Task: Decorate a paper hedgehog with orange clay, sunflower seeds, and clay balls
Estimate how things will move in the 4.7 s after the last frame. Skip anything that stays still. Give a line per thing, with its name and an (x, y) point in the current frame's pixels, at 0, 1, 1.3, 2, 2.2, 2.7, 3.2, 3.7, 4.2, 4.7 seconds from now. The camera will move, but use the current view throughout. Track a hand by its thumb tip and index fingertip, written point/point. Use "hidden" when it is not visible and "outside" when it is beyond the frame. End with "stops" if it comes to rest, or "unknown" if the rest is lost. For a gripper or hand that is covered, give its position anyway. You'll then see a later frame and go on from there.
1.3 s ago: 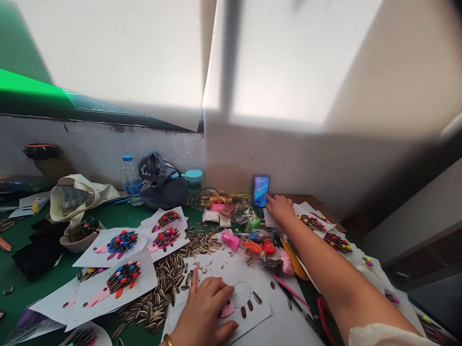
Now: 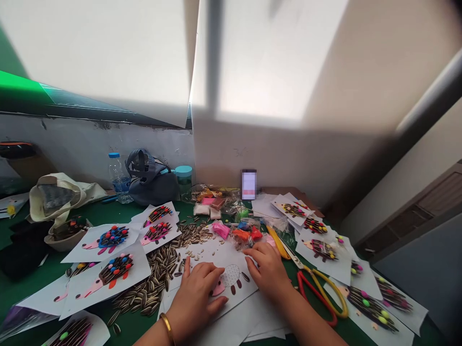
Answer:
left hand: (219, 299)/(226, 274) (219, 299)/(226, 272) (221, 313)/(228, 272) (222, 313)/(228, 272) (220, 312)/(228, 274) (220, 311)/(228, 272) (219, 312)/(227, 269) (222, 311)/(225, 266) stops
right hand: (250, 257)/(243, 253) (251, 257)/(244, 256) (252, 258)/(244, 257) (250, 264)/(244, 262) (251, 263)/(243, 260) (250, 263)/(242, 261) (249, 264)/(243, 261) (251, 264)/(245, 263) stops

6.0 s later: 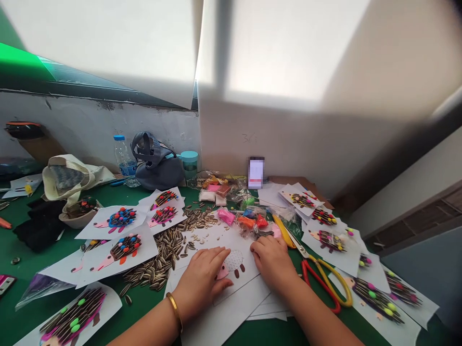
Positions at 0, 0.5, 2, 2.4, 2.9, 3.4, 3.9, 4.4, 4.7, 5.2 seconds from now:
small bag of brown clay: (245, 233) (245, 233) (233, 235) (228, 259) (229, 257) (229, 261) (224, 267) (239, 243) (242, 237) (239, 237)
left hand: (227, 279)/(232, 253) (196, 245)/(195, 248) (212, 247)/(213, 236) (221, 258)/(219, 256) (221, 257)/(224, 256) (220, 261)/(214, 266) (224, 267)/(217, 269) (218, 250)/(219, 241) (216, 251)/(220, 246) (212, 253)/(219, 243)
right hand: (256, 250)/(253, 253) (255, 250)/(253, 254) (236, 241)/(232, 236) (234, 261)/(225, 252) (236, 258)/(226, 248) (231, 268)/(225, 253) (224, 272)/(222, 271) (242, 245)/(241, 239) (244, 242)/(239, 230) (277, 228)/(271, 225)

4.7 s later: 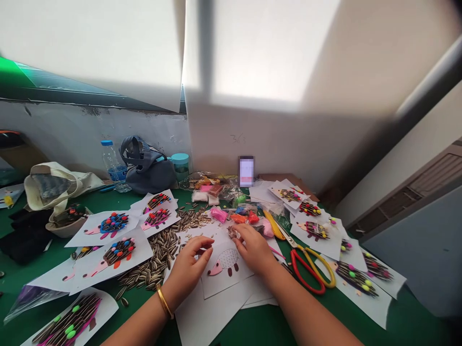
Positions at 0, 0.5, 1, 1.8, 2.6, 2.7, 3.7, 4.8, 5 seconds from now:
plastic bag of orange clay: (238, 218) (238, 218) (238, 220) (220, 252) (221, 256) (221, 257) (225, 258) (218, 260) (217, 263)
left hand: (210, 248)/(214, 243) (206, 251)/(213, 241) (209, 252)/(215, 245) (211, 247)/(213, 243) (215, 251)/(215, 258) (215, 252)/(215, 259) (213, 263)/(222, 261) (221, 264)/(214, 263) (221, 266)/(218, 260)
right hand: (236, 238)/(231, 227) (267, 222)/(262, 220) (244, 224)/(245, 221) (227, 258)/(224, 246) (227, 258)/(222, 261) (225, 260)/(220, 258) (226, 260)/(222, 266) (222, 263)/(222, 264) (223, 265)/(226, 269)

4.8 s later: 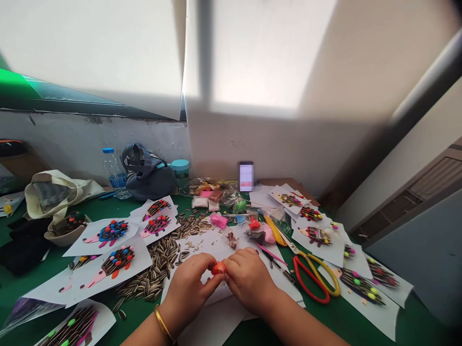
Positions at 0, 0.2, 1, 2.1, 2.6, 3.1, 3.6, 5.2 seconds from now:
orange clay piece: hidden hidden (212, 267) (202, 258) (206, 260) (213, 273) (206, 259) hidden
plastic bag of orange clay: (219, 269) (218, 271) (221, 271) (231, 265) (230, 264) (226, 266) (243, 231) (241, 244)
left hand: (222, 273)/(215, 272) (222, 274)/(219, 268) (218, 269)/(214, 269) (211, 256)/(212, 249) (214, 261)/(214, 258) (214, 276)/(222, 266) (213, 255)/(214, 255) (230, 270)/(234, 233)
right hand: (224, 272)/(223, 273) (225, 274)/(228, 278) (223, 272)/(221, 269) (229, 269)/(223, 257) (228, 269)/(222, 256) (226, 271)/(218, 261) (244, 235)/(241, 221) outside/(150, 303)

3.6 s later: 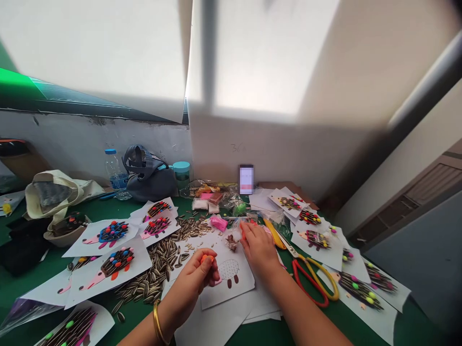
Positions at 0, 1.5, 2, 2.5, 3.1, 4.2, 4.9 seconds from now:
orange clay piece: (207, 261) hidden hidden hidden hidden hidden (227, 264)
plastic bag of orange clay: (244, 234) (243, 245) stops
left hand: (214, 257)/(215, 257) (232, 272)/(235, 236) unknown
right hand: (245, 237)/(242, 223) outside/(152, 304) outside/(157, 308) outside/(158, 305) outside/(162, 296) (195, 332)/(190, 272) (230, 269)/(223, 261)

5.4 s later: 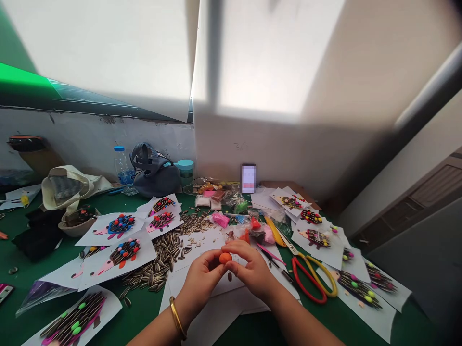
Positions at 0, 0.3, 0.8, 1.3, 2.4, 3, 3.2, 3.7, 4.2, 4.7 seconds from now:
orange clay piece: (225, 258) (227, 255) (228, 253) (222, 253) (213, 243) (230, 257) (227, 262) (227, 260) (226, 258) (222, 259)
left hand: (234, 264)/(232, 258) (231, 260)/(231, 254) (226, 259)/(228, 248) (223, 252)/(225, 253) (212, 239)/(214, 241) (226, 260)/(232, 249) (227, 261)/(231, 255) (226, 259)/(229, 253) (225, 256)/(227, 257) (226, 257)/(227, 262)
right hand: (227, 265)/(223, 251) (229, 257)/(226, 253) (228, 257)/(224, 253) (224, 267)/(223, 245) (240, 252)/(231, 247) (225, 262)/(226, 265) (225, 269)/(224, 269) (225, 263)/(226, 270) (221, 270)/(220, 262) (222, 268)/(221, 267)

